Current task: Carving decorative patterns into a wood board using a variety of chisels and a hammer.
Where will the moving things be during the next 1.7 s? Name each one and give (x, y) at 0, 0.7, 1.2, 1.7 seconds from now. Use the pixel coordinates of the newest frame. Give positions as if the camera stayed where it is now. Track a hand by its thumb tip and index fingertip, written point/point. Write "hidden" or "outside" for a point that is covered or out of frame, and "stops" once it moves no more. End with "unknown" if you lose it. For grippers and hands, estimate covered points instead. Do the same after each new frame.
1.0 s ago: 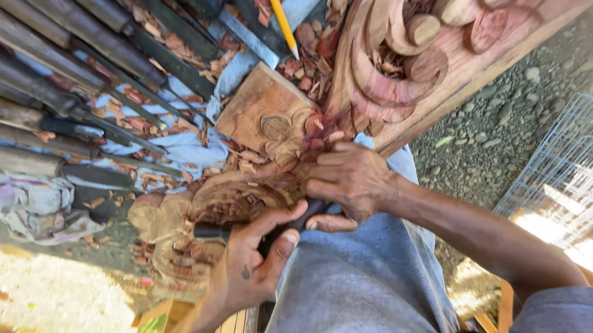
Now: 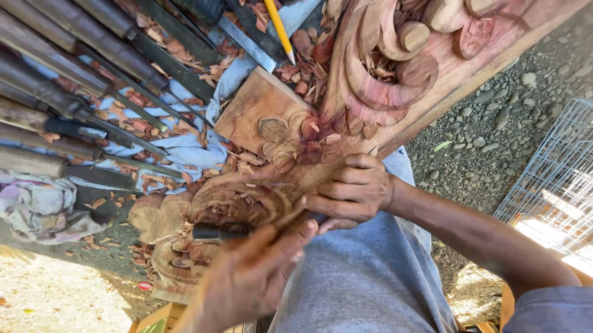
dark-handled carving chisel: (310, 219) outside outside hidden
left hand: (289, 254)/(298, 221) (187, 243)/(187, 217) (165, 222)/(155, 200) (117, 259)/(96, 217)
right hand: (314, 228)/(305, 199) outside outside unknown

